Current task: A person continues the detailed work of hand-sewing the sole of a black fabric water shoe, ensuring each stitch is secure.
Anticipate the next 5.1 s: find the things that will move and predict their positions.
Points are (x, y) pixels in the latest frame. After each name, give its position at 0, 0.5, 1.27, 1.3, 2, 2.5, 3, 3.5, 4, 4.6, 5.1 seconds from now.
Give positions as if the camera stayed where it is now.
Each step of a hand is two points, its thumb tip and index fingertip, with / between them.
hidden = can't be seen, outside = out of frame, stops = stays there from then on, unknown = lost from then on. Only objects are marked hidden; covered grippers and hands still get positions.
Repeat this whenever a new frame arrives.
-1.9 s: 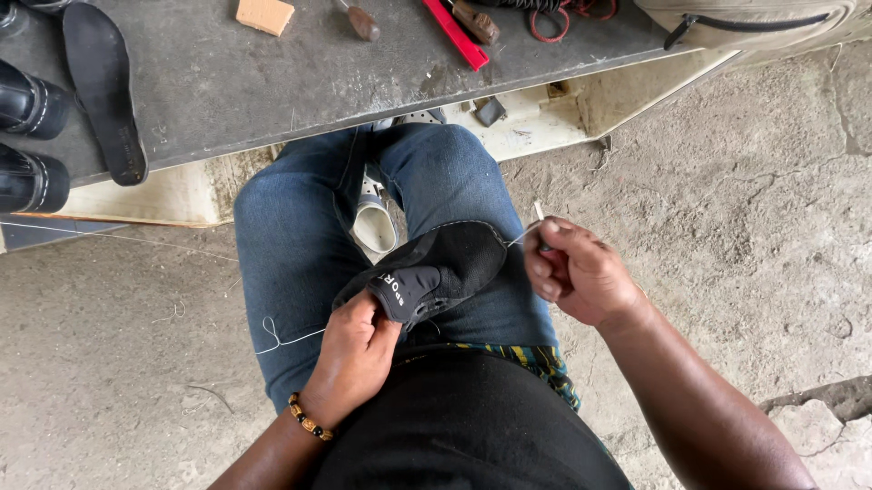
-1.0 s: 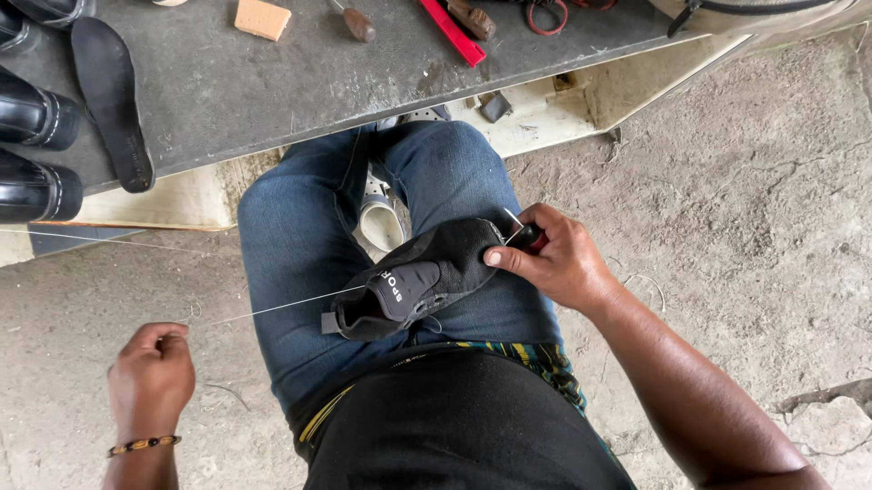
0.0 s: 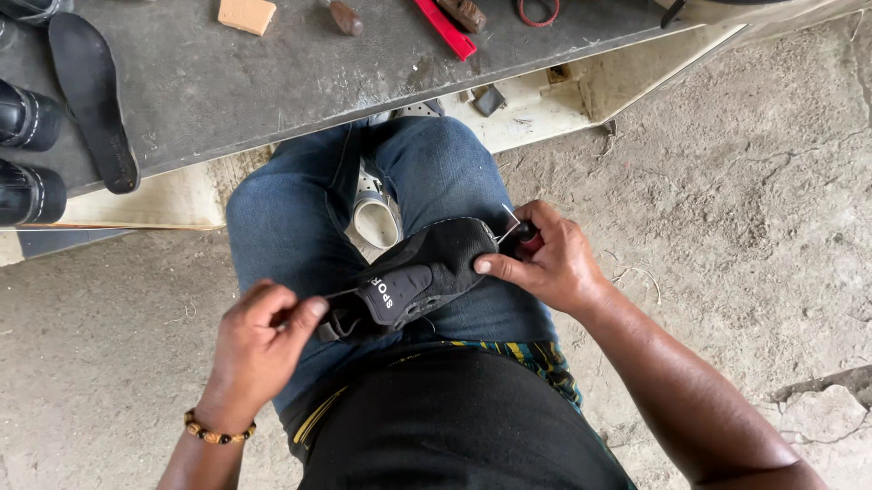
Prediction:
red-handled stitching awl: (526, 235) (537, 242) (533, 245) (532, 244) (544, 247) (737, 168) (554, 236) (541, 246) (512, 245) (589, 240) (523, 248)
white sewing thread: (338, 293) (334, 296) (337, 300) (337, 300) (337, 301) (330, 305) (337, 331) (260, 313) (349, 283) (286, 276) (275, 289)
left hand: (320, 308)/(296, 317) (310, 302)/(300, 314) (315, 307)/(312, 311) (315, 308)/(313, 311) (315, 308)/(314, 310) (303, 312)/(301, 314) (282, 352)/(276, 366) (363, 312)/(363, 275) (327, 292)/(291, 327) (321, 275)/(302, 253) (477, 274)/(450, 241)
right hand: (483, 267)/(511, 231) (525, 252)/(518, 233) (527, 247)/(514, 234) (526, 247)/(514, 234) (538, 249)/(522, 237) (703, 160)/(661, 162) (542, 225)/(521, 209) (502, 252)/(513, 229) (483, 253)/(514, 246) (560, 234)/(574, 224) (496, 248)/(485, 219)

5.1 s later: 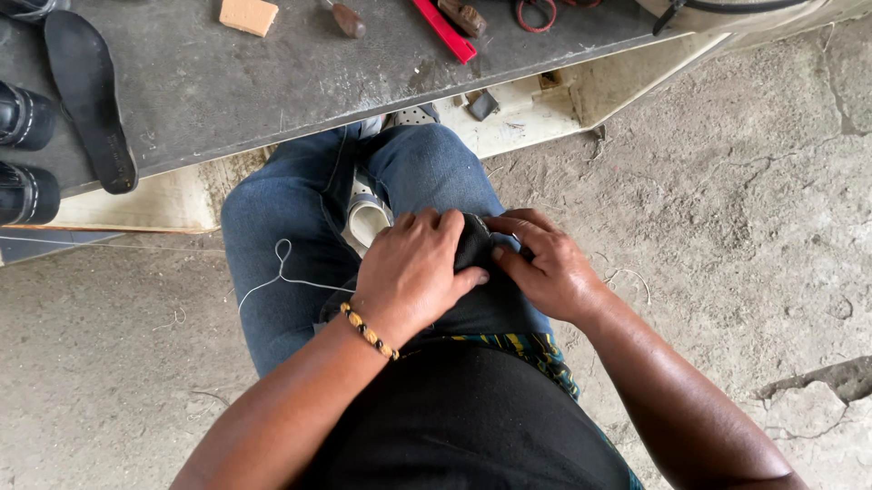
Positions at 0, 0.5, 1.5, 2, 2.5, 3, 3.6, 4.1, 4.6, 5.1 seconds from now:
black fabric water shoe: (429, 269) (417, 281) (428, 292) (433, 295) (432, 293) (432, 287) (425, 271) (433, 269) stops
red-handled stitching awl: (525, 248) (548, 232) (519, 248) (516, 246) (504, 247) (500, 252) (541, 234) (552, 241) (555, 248) (550, 249)
left hand: (481, 274)/(454, 241) (471, 265)/(449, 236) (466, 256)/(449, 246) (470, 262)/(452, 252) (469, 264)/(455, 256) (471, 265)/(459, 258) (394, 284)/(417, 231) (389, 263)/(405, 242) (387, 264)/(414, 233) (390, 288)/(372, 306)
right hand: (498, 248)/(487, 220) (517, 234)/(519, 232) (504, 250)/(477, 232) (508, 243)/(484, 238) (498, 244)/(490, 247) (488, 255)/(503, 255) (526, 250)/(516, 232) (538, 255)/(530, 238) (542, 263)/(535, 247) (536, 261)/(529, 246)

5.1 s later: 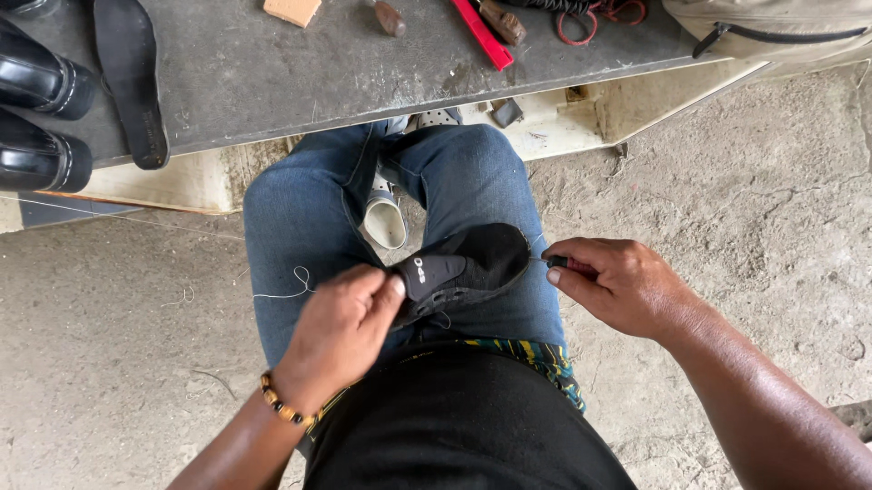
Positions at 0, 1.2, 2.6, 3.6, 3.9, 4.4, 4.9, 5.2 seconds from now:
red-handled stitching awl: (567, 263) (553, 277) (550, 246) (563, 245) (561, 250) (560, 263) (554, 260) (553, 262)
white sewing thread: (296, 291) (306, 296) (347, 291) (392, 318) (411, 325) (285, 339) stops
left hand: (404, 288)/(384, 304) (415, 298)/(450, 323) (359, 306)/(346, 267) (373, 315)/(396, 293) (409, 293)/(427, 311) (403, 293)/(443, 328) (416, 281)/(442, 322) (431, 295)/(433, 326)
right hand: (552, 274)/(545, 259) (551, 281)/(555, 273) (539, 260)/(535, 248) (545, 257)/(542, 242) (544, 263)/(539, 247) (548, 266)/(547, 255) (549, 265)/(551, 259) (545, 267)/(552, 261)

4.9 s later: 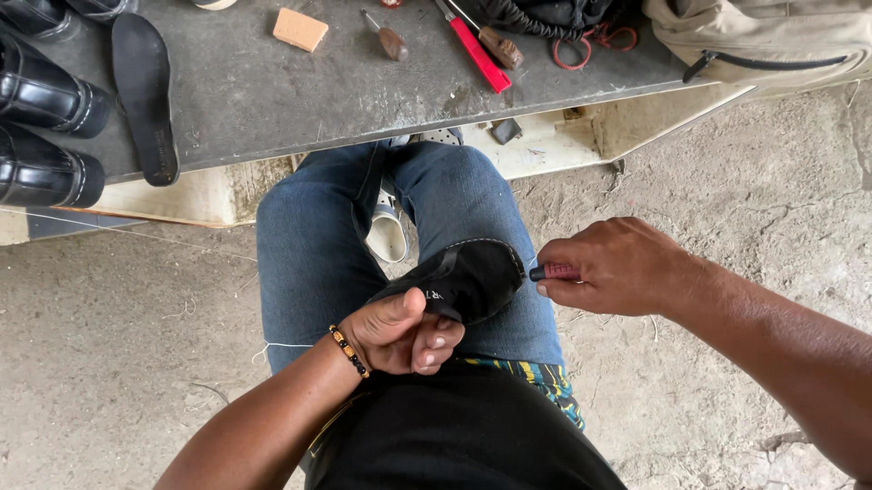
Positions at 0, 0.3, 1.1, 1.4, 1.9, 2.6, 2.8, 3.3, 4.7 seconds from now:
red-handled stitching awl: (553, 272) (552, 275) (550, 274) (548, 274) (536, 262) (555, 262) (556, 259) (567, 253) (555, 260)
white sewing thread: (286, 344) (287, 345) (286, 345) (286, 345) (297, 339) (301, 338) (302, 337) (299, 340) (291, 335)
left hand: (418, 292)/(444, 333) (433, 306)/(435, 337) (437, 325)/(409, 344) (434, 325)/(406, 347) (413, 333)/(412, 335) (418, 319)/(417, 316) (420, 319)/(420, 316) (419, 316)/(417, 307) (403, 317)/(393, 322)
right hand: (548, 277)/(549, 271) (544, 279)/(551, 274) (541, 281)/(555, 276) (539, 281)/(555, 276) (522, 274)/(554, 264) (518, 268)/(565, 269) (519, 269)/(563, 266) (519, 267)/(569, 257) (528, 286)/(532, 255)

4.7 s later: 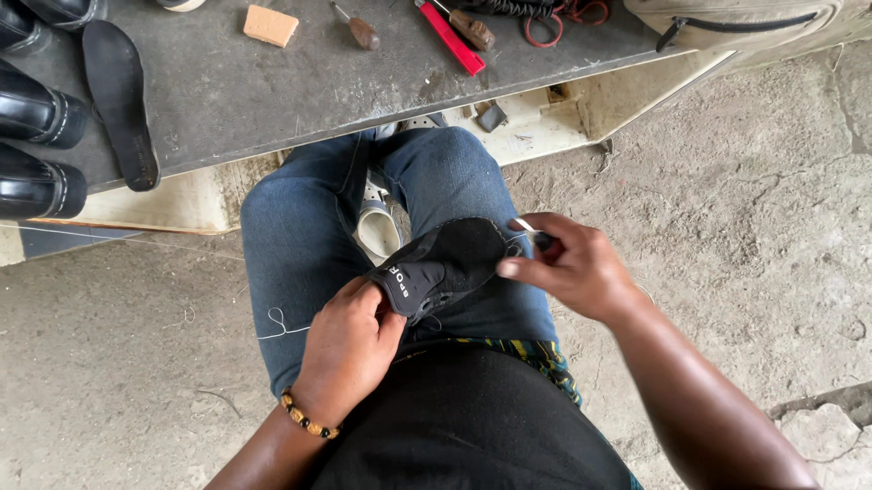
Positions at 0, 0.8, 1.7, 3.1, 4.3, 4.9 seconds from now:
black fabric water shoe: (433, 269) (421, 271) (438, 268) (442, 264) (414, 276) (407, 279)
red-handled stitching awl: (541, 240) (550, 238) (558, 255) (538, 235) (497, 239) (519, 230)
white sewing thread: (282, 329) (343, 285) (289, 297) (289, 297) (336, 313) (265, 327)
left hand: (393, 305)/(384, 311) (365, 265)/(345, 235) (485, 256)/(467, 236) (487, 252)/(477, 235) (294, 330)/(302, 320) (398, 300)/(378, 266)
right hand: (515, 266)/(518, 236) (541, 246)/(528, 229) (537, 265)/(542, 245) (528, 247)/(527, 230) (457, 226)/(456, 209) (403, 264)/(394, 256)

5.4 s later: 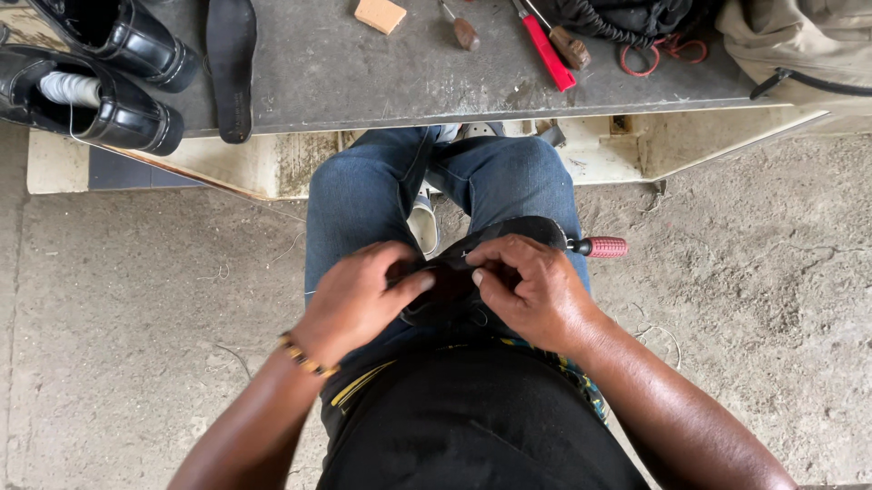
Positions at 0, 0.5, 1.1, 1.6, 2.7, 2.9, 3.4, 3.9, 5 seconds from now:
black fabric water shoe: (470, 269) (468, 273) (464, 270) (464, 269) (494, 269) stops
red-handled stitching awl: (598, 246) (598, 246) (598, 246) (598, 246) (603, 262) (600, 261) stops
white sewing thread: (311, 293) (345, 279) (310, 311) (431, 302) (469, 311) (476, 312) stops
left hand: (419, 284)/(413, 268) (266, 302)/(261, 277) (238, 353)/(246, 341) (430, 314)/(448, 286) (437, 274)/(466, 319) (451, 278)/(474, 319) (468, 297)/(474, 327) (462, 299)/(463, 334) (469, 307)/(460, 334)
right hand: (479, 269)/(470, 256) (484, 261)/(476, 250) (484, 257)/(476, 246) (466, 265)/(459, 252) (585, 267)/(575, 254) (582, 269)/(573, 257) (579, 270)/(579, 264) stops

